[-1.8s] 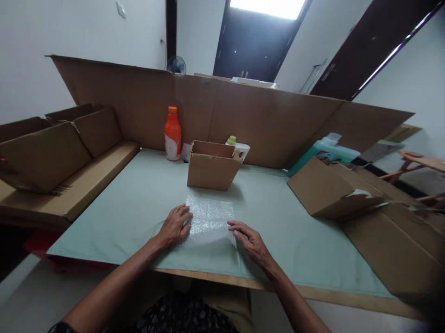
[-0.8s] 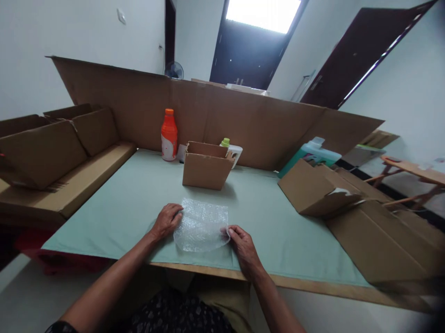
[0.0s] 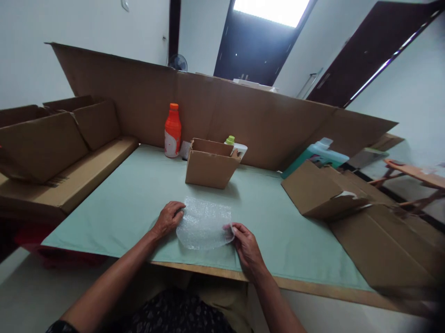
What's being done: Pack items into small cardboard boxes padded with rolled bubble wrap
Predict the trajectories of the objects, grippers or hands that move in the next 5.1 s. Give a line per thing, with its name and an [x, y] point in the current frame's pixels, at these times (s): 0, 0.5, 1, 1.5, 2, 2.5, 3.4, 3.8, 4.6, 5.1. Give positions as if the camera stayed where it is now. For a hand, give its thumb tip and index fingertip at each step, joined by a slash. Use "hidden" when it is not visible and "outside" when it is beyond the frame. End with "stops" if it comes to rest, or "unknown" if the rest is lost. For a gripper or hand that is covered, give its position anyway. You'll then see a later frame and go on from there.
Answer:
wide bubble wrap sheet: [204, 224] [205, 218] [207, 217] [205, 217] [205, 220] [207, 224] [208, 221] [209, 221] [215, 219] [215, 231]
left hand: [181, 212]/[187, 208] [177, 229]/[187, 214] [188, 214]/[186, 221] [187, 211]/[186, 202] [192, 219]/[197, 213] [183, 213]/[184, 214] [198, 242]/[210, 235] [200, 227]/[203, 217] [203, 232]/[210, 231] [208, 220]/[207, 213]
right hand: [232, 229]/[230, 226] [236, 234]/[232, 222] [227, 221]/[226, 224] [228, 223]/[227, 226] [221, 220]/[216, 219] [225, 219]/[224, 218] [222, 235]/[219, 231] [217, 227]/[215, 219] [220, 242]/[218, 223] [223, 230]/[220, 226]

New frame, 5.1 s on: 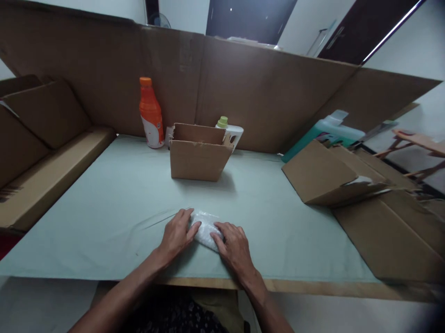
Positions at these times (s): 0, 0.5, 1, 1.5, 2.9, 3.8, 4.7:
wide bubble wrap sheet: [207, 229] [208, 231] [226, 230] [273, 198] [180, 174] stops
small cardboard box with clear snack bag: [199, 154] [199, 154] [199, 154] [205, 174] [203, 180] [213, 190] [408, 278]
left hand: [196, 222]/[196, 212] [203, 229]/[196, 206] [206, 179]/[208, 158] [191, 171]/[198, 175] [164, 192]/[151, 168] [188, 201]/[177, 185] [328, 254]/[309, 217]
right hand: [213, 232]/[211, 226] [217, 230]/[213, 227] [230, 229]/[230, 231] [274, 196]/[277, 190] [267, 178]/[263, 170] [231, 212]/[239, 194] [375, 304]/[416, 313]

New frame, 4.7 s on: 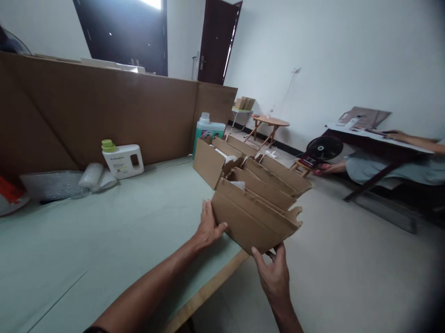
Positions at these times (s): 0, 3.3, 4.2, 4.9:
small cardboard box with clear snack bag: [254, 217] [213, 201] stops
small cardboard box with red packets: hidden outside [59, 223] [59, 223]
left hand: [225, 225]/[210, 201] outside [22, 273]/outside outside

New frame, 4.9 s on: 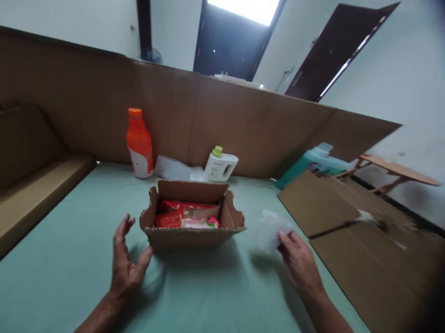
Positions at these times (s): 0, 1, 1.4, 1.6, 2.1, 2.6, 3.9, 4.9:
small cardboard box with red packets: [191, 220] [191, 220] [191, 220] [191, 220] [192, 193] stops
long bubble wrap strip: hidden [202, 290] [206, 273] [205, 278] [205, 278] [204, 278] [199, 266] outside
left hand: [150, 245]/[127, 220] [155, 300]/[147, 267] [191, 326]/[202, 306] [150, 270]/[143, 246] [161, 225]/[155, 208] [192, 289]/[188, 292] [151, 290]/[153, 262] [153, 290]/[172, 272]

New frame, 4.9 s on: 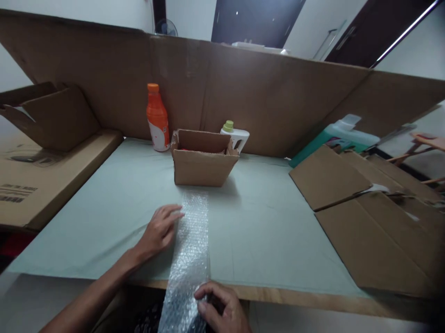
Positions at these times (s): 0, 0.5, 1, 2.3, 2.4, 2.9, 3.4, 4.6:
small cardboard box with red packets: [203, 160] [203, 160] [203, 160] [203, 160] [203, 160] [203, 160] [207, 159] [211, 173]
long bubble wrap strip: [189, 259] [193, 222] [191, 222] [191, 241] [185, 248] [217, 240] [259, 171] [209, 173]
left hand: [173, 222]/[186, 213] [182, 238]/[182, 218] [181, 255]/[185, 229] [175, 243]/[174, 230] [180, 243]/[179, 230] [195, 191]/[196, 173] [191, 169]/[196, 169] [186, 178]/[184, 173]
right hand: [199, 303]/[195, 297] [210, 247]/[214, 229] [201, 251]/[191, 247] [199, 240]/[193, 235] [196, 243]/[191, 240] [219, 240]/[216, 241] [257, 177]/[255, 173] [225, 184]/[225, 182]

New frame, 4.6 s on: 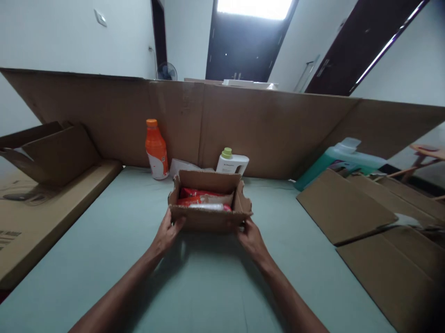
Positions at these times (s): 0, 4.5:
small cardboard box with red packets: [209, 205] [315, 207]
small cardboard box with white and red pouch: [54, 154] [181, 235]
left hand: [181, 216]/[180, 208] [122, 256]/[138, 253]
right hand: [225, 221]/[225, 217] [211, 263]/[207, 233]

